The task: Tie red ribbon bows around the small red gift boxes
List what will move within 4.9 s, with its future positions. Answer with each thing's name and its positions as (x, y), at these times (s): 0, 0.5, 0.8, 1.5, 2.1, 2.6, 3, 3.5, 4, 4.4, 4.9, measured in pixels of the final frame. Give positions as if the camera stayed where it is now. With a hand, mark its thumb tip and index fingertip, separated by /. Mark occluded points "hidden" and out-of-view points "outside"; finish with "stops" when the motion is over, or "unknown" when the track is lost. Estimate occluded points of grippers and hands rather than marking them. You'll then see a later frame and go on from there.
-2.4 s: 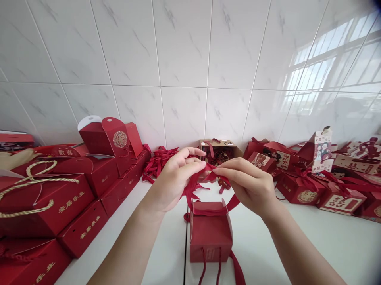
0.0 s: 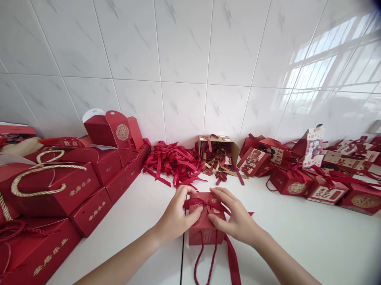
small red gift box with cord handle: (206, 221) (207, 220) (207, 223) (218, 236) (215, 234) (211, 248) (212, 234) (209, 236) (206, 242) (282, 196) (288, 197)
red satin ribbon: (207, 203) (206, 205) (207, 206) (218, 207) (219, 216) (219, 224) (212, 216) (210, 217) (190, 226) (279, 183) hidden
left hand: (200, 205)/(197, 195) (203, 206)/(193, 208) (195, 201)/(175, 210) (215, 209)/(220, 211) (209, 221)/(227, 219) (216, 224)/(221, 230) (196, 220)/(193, 220) (199, 207)/(191, 215) (195, 208)/(192, 208) (174, 214)/(177, 203) (176, 222)/(180, 212)
right hand: (211, 214)/(208, 191) (215, 204)/(226, 213) (224, 202)/(235, 207) (219, 206)/(221, 215) (220, 221)/(227, 225) (225, 235)/(227, 236) (233, 223)/(237, 224) (231, 226)/(233, 231) (208, 256)/(195, 217) (277, 196)/(278, 184) (130, 159)/(150, 136)

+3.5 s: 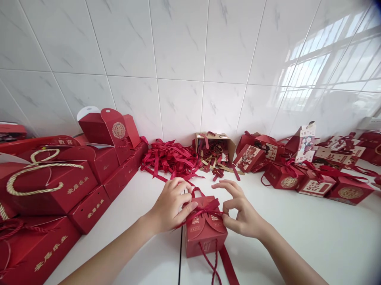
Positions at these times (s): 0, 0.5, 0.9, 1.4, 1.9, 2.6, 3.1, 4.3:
small red gift box with cord handle: (205, 229) (202, 234) (274, 190) (281, 190) stops
red satin ribbon: (206, 210) (188, 218) (272, 177) hidden hidden (273, 173) stops
small red gift box with gold emblem: (104, 128) (104, 128) (104, 128) (104, 128) (99, 133) (182, 215) (172, 211) (172, 211)
left hand: (196, 202)/(189, 209) (192, 202)/(189, 203) (172, 209)/(175, 199) (174, 217)/(178, 207) (173, 220)/(178, 207) (162, 208)/(164, 196) unknown
right hand: (227, 218)/(228, 223) (204, 246)/(192, 211) (270, 189)/(271, 178) (127, 157)/(147, 134) (99, 140)/(118, 127) (202, 228)/(199, 183) (192, 171)/(192, 163) (184, 154)/(176, 154)

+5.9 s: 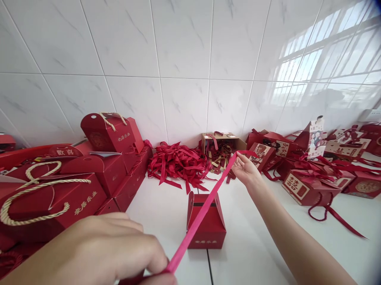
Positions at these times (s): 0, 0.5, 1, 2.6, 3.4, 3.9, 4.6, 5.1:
red satin ribbon: (205, 207) (228, 213) (261, 209) (255, 220) (233, 196) (228, 214) (211, 214) (207, 210)
right hand: (237, 155)/(237, 153) (243, 157)/(242, 156) (257, 148)/(264, 156) (219, 200)/(222, 202) (258, 175)/(258, 181) (210, 202)/(222, 210) (200, 201)/(208, 206) (199, 195)/(205, 202)

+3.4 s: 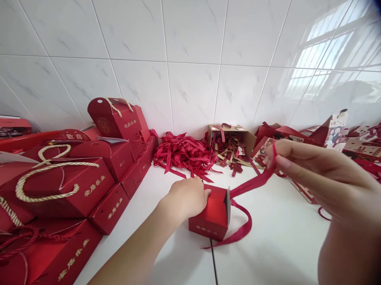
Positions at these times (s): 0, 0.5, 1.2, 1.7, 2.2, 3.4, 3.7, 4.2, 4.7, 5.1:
red satin ribbon: (244, 188) (235, 206) (216, 205) (212, 201) (215, 195) (209, 187) stops
left hand: (209, 188)/(199, 199) (201, 192)/(193, 195) (203, 188)/(197, 192) (190, 158)/(184, 168) (191, 180)/(188, 176) (192, 158)/(185, 160) (178, 145)/(171, 149) (171, 135)/(169, 135) (169, 127)/(186, 128) (190, 143)/(177, 139)
right hand: (276, 167)/(274, 173) (216, 193)/(228, 201) (205, 191)/(213, 196) (205, 185)/(211, 192) (231, 218)/(246, 210) (224, 180)/(243, 187) (235, 185)/(259, 192) (245, 155)/(251, 176) (268, 132)/(244, 131) (245, 148)/(245, 129)

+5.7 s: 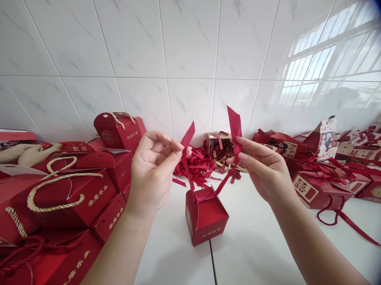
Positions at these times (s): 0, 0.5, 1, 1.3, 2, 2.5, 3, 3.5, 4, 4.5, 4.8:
small red gift box with gold emblem: (207, 217) (209, 217) (209, 216) (206, 216) (209, 223) (216, 217) (212, 212) (207, 217) (210, 220) stops
red satin ribbon: (205, 197) (208, 196) (208, 195) (206, 195) (208, 202) (214, 197) (210, 192) (207, 196) (208, 199) (215, 168) (213, 169)
left hand: (186, 150)/(171, 142) (192, 155)/(181, 145) (182, 147)/(173, 135) (178, 143)/(171, 134) (168, 137)/(162, 136) (168, 138)/(161, 136) (173, 139)/(168, 137) (162, 136)/(155, 134) (180, 142)/(173, 139) (218, 168)/(204, 159) (217, 173)/(209, 161)
right hand: (240, 155)/(238, 138) (245, 154)/(242, 138) (247, 153)/(243, 137) (247, 153)/(243, 137) (252, 151)/(255, 136) (263, 142)/(269, 134) (245, 150)/(246, 143) (251, 147)/(253, 141) (247, 149)/(249, 140) (220, 174)/(214, 176) (223, 167)/(214, 169)

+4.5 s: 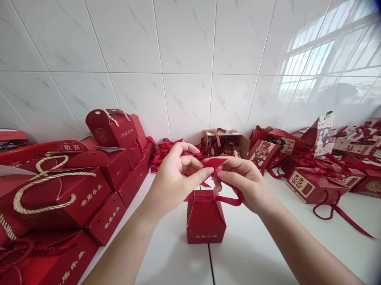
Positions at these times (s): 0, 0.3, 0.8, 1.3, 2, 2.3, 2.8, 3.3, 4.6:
small red gift box with gold emblem: (206, 219) (206, 219) (206, 219) (206, 219) (206, 219) (203, 212) (204, 212) (206, 206) (208, 194)
red satin ribbon: (211, 165) (209, 166) (202, 174) (202, 171) (203, 192) (203, 196) (204, 197) (205, 193) (207, 181)
left hand: (214, 166)/(200, 157) (213, 170)/(205, 158) (194, 167)/(196, 158) (201, 155)/(203, 152) (149, 191)/(154, 187) (139, 200)/(151, 197) (191, 209)/(182, 203) (195, 204)/(188, 190) (199, 183)/(185, 190)
right hand: (216, 172)/(210, 174) (219, 165)/(210, 166) (220, 180)/(211, 184) (219, 176)/(209, 179) (261, 170)/(268, 175) (271, 190)/(274, 193) (217, 198)/(229, 199) (211, 203)/(228, 191) (214, 179)/(231, 182)

